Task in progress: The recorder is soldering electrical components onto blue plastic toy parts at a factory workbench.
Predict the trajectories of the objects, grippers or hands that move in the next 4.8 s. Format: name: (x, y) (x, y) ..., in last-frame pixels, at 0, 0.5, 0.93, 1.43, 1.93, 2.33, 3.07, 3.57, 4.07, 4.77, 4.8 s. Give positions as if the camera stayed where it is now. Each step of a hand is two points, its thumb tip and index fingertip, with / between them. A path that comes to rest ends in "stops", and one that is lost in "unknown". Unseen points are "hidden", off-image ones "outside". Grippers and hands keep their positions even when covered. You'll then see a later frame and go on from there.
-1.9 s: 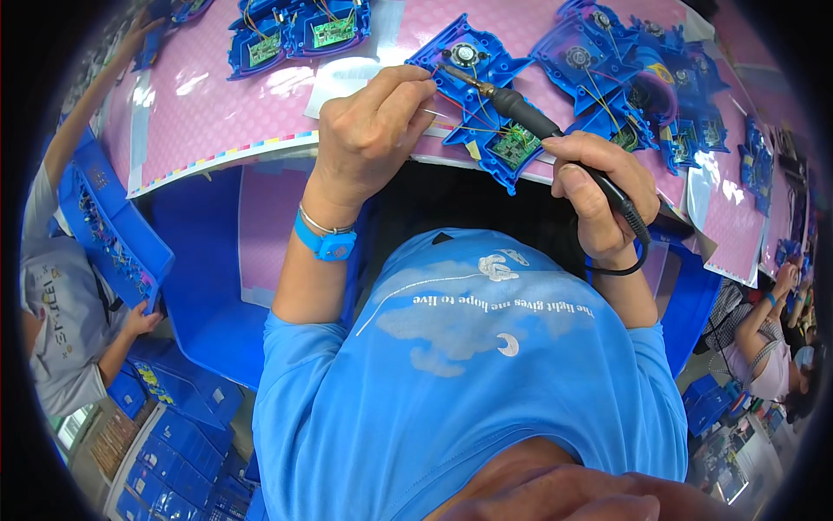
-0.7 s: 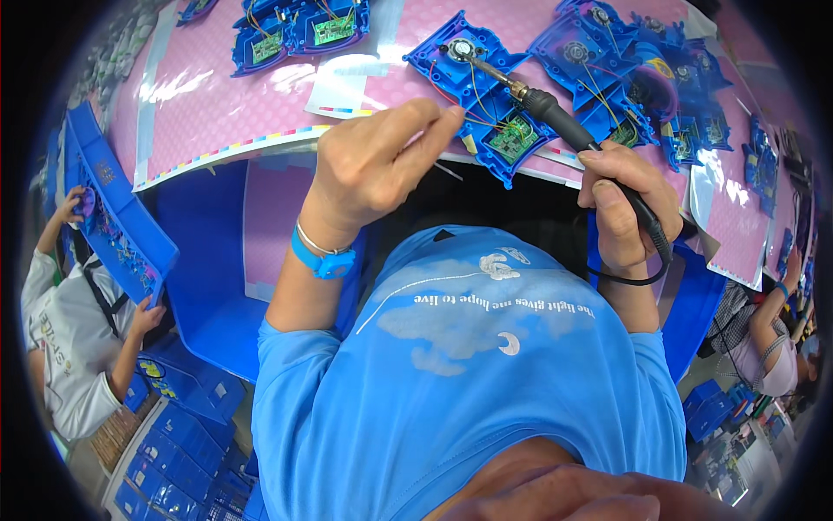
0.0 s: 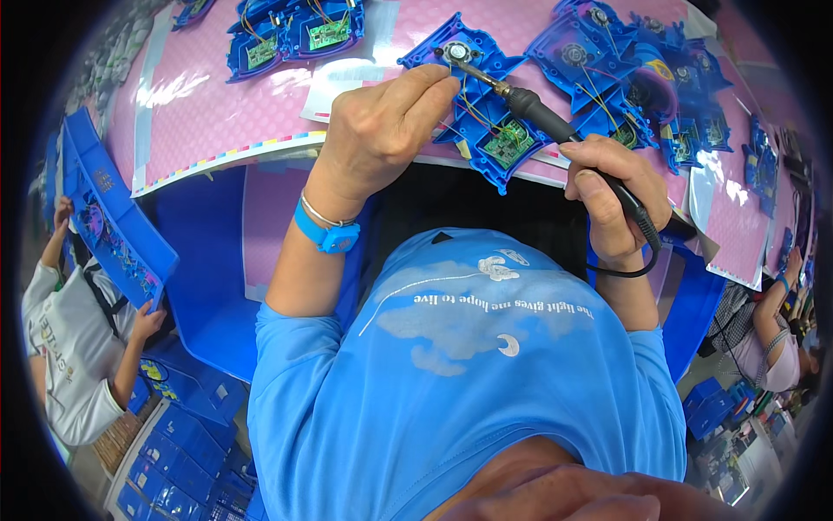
black soldering iron: (547, 121) (559, 119) (559, 119) (569, 122) (622, 126) (657, 158) (679, 165) (604, 143) (591, 172) (549, 154) (549, 154)
blue toy shell with speaker and circuit board: (476, 99) (476, 99) (476, 99) (476, 99) (487, 87) outside (262, 23) stops
blue toy shell with speaker and circuit board: (594, 91) (594, 91) (594, 91) (594, 91) (594, 91) (594, 91) (594, 94) (519, 112) (500, 112) stops
thin solder wire: (442, 125) (444, 127) (443, 122) (440, 120) hidden hidden hidden (476, 150) (445, 133) stops
left hand: (440, 98)/(450, 81) (441, 97)/(452, 80) (434, 95)/(448, 80) (432, 97)/(446, 83) (448, 114)/(473, 97) outside (558, 133)/(584, 121) (473, 157)/(478, 116) (426, 93)/(421, 60) (439, 87)/(433, 58) (439, 87)/(434, 58)
right hand: (580, 178)/(568, 149) (591, 186)/(580, 151) (593, 187)/(584, 153) (601, 189)/(592, 154) (653, 201)/(648, 162) (673, 231)/(673, 189) (671, 209)/(680, 181) (563, 199)/(589, 170) (587, 244)/(589, 213) (564, 222)/(558, 194) (563, 221)/(557, 193)

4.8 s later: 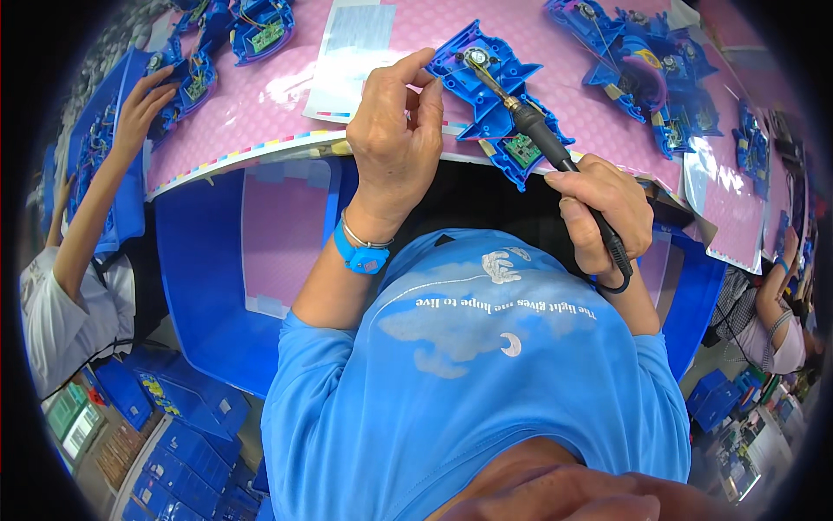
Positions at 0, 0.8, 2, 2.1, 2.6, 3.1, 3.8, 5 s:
black soldering iron: (547, 139) (541, 126) (544, 123) (545, 123) (540, 119) (544, 122) (558, 124) (575, 129)
thin solder wire: (449, 125) (441, 124) (446, 191) (444, 173) (441, 143) (439, 139) (440, 127) (467, 124)
left hand: (437, 83)/(432, 54) (427, 81)/(416, 50) (437, 148)/(464, 126) (434, 131)/(459, 109) (435, 104)/(446, 89) (436, 107)/(444, 88) (433, 104)/(442, 87) (467, 98)/(472, 83)
right hand: (565, 204)/(557, 177) (569, 189)/(558, 161) (574, 178)/(561, 153) (575, 179)/(563, 154) (573, 177)/(559, 152) (576, 184)/(563, 156) (589, 198)/(578, 165) (604, 195)/(592, 164)

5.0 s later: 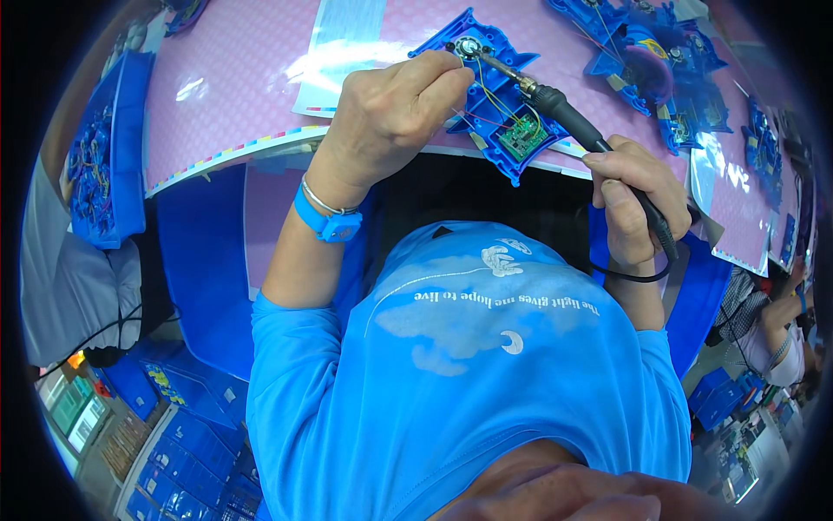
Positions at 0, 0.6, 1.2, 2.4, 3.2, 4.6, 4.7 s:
black soldering iron: (573, 121) (556, 118) (566, 118) (641, 125) (707, 146) (698, 147) (695, 146)
blue toy shell with speaker and circuit board: (491, 94) (491, 94) (491, 94) (477, 75) (291, 20) stops
blue toy shell with speaker and circuit board: (617, 42) (617, 42) (617, 42) (617, 42) (603, 33) (501, 86) (501, 86)
thin solder wire: (461, 116) (459, 114) (456, 112) hidden hidden (483, 125) (478, 121)
left hand: (461, 88)/(465, 73) (457, 92)/(460, 75) (455, 91)/(458, 76) (426, 89)/(456, 75) (577, 53)/(602, 45) (464, 113)/(484, 74) (455, 110)/(466, 70)
right hand: (603, 191)/(591, 158) (589, 187)/(574, 155) (597, 194)/(585, 158) (660, 190)/(653, 162) (709, 200)/(710, 173) (643, 133)/(673, 140) (632, 139)/(663, 144)

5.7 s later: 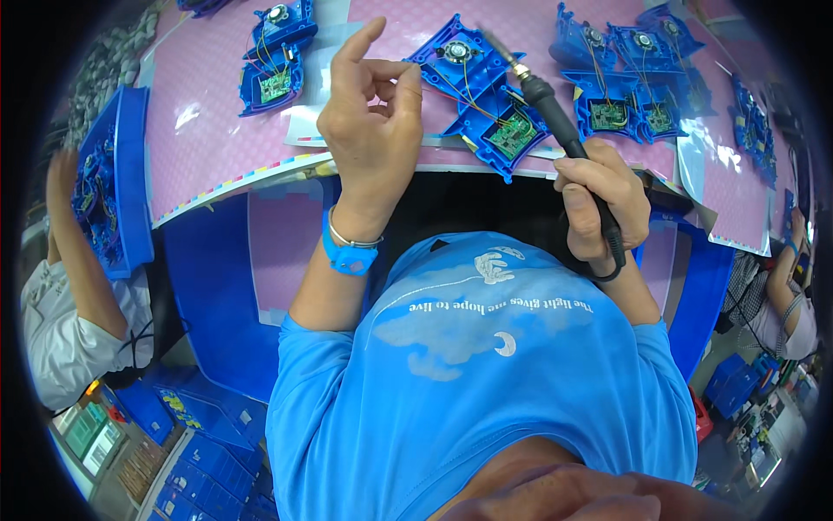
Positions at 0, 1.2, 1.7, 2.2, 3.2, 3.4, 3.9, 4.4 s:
black soldering iron: (556, 117) (540, 121) (521, 112) (524, 111) (519, 103) (522, 106) (520, 106) (535, 106)
thin solder wire: (432, 134) (430, 136) (430, 135) (414, 136) (431, 110) stops
left hand: (415, 71)/(380, 25) (407, 78)/(385, 42) (408, 78)/(388, 45) (392, 92)/(378, 55) (426, 98)/(425, 87) stops
right hand: (565, 186)/(563, 157) (579, 187)/(566, 154) (560, 159)/(546, 131) (564, 161)/(551, 130) (564, 153)/(548, 122) (562, 158)/(553, 131) (560, 157)/(550, 129) (573, 163)/(563, 134)

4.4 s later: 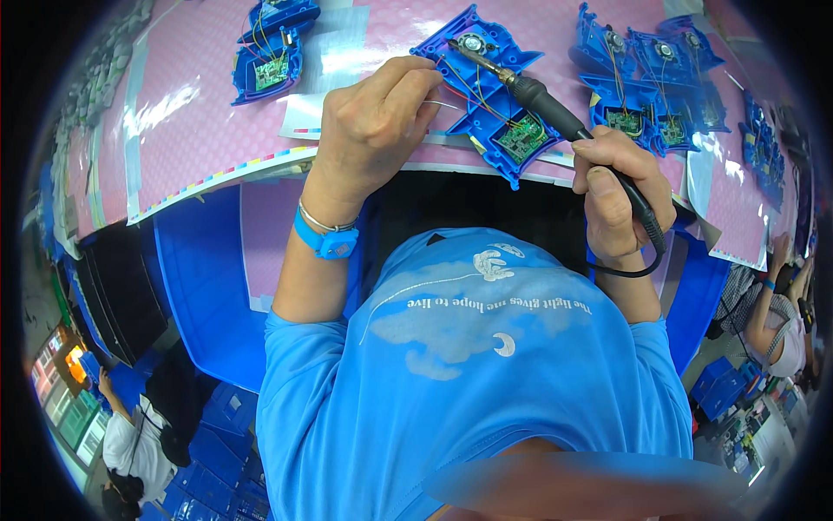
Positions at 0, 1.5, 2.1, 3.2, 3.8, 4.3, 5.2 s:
black soldering iron: (553, 112) (569, 116) (587, 119) (675, 131) (600, 116) (602, 119) (586, 138)
blue toy shell with speaker and circuit board: (617, 81) (617, 81) (617, 81) (617, 81) (517, 105) (527, 102) hidden
thin solder wire: (440, 103) (462, 108) (451, 115) hidden (480, 136) (471, 179) hidden
left hand: (428, 94)/(434, 80) (453, 98)/(463, 74) (445, 108)/(452, 80) (460, 36)/(489, 28) (471, 135)/(475, 110) (465, 103)/(468, 69) unknown
right hand: (588, 176)/(580, 145) (606, 180)/(596, 151) (624, 186)/(614, 155) (650, 156)/(666, 140) (579, 150)/(591, 141) (581, 154)/(593, 143) (610, 194)/(605, 162)

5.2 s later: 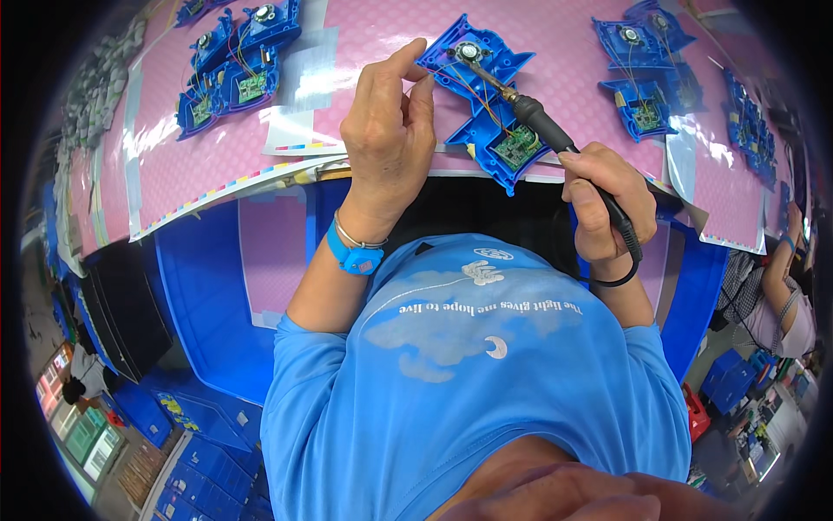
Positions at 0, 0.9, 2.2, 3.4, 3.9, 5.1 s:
black soldering iron: (547, 129) (549, 117) (564, 102) (548, 109) (553, 111) (572, 114)
thin solder wire: hidden (434, 142) (442, 104) (441, 109) (440, 109) (461, 111)
right hand: (577, 183)/(568, 151) (588, 165)/(577, 137) (607, 155)/(591, 126) (592, 156)/(576, 129) (597, 160)/(583, 132) (611, 164)/(596, 134)

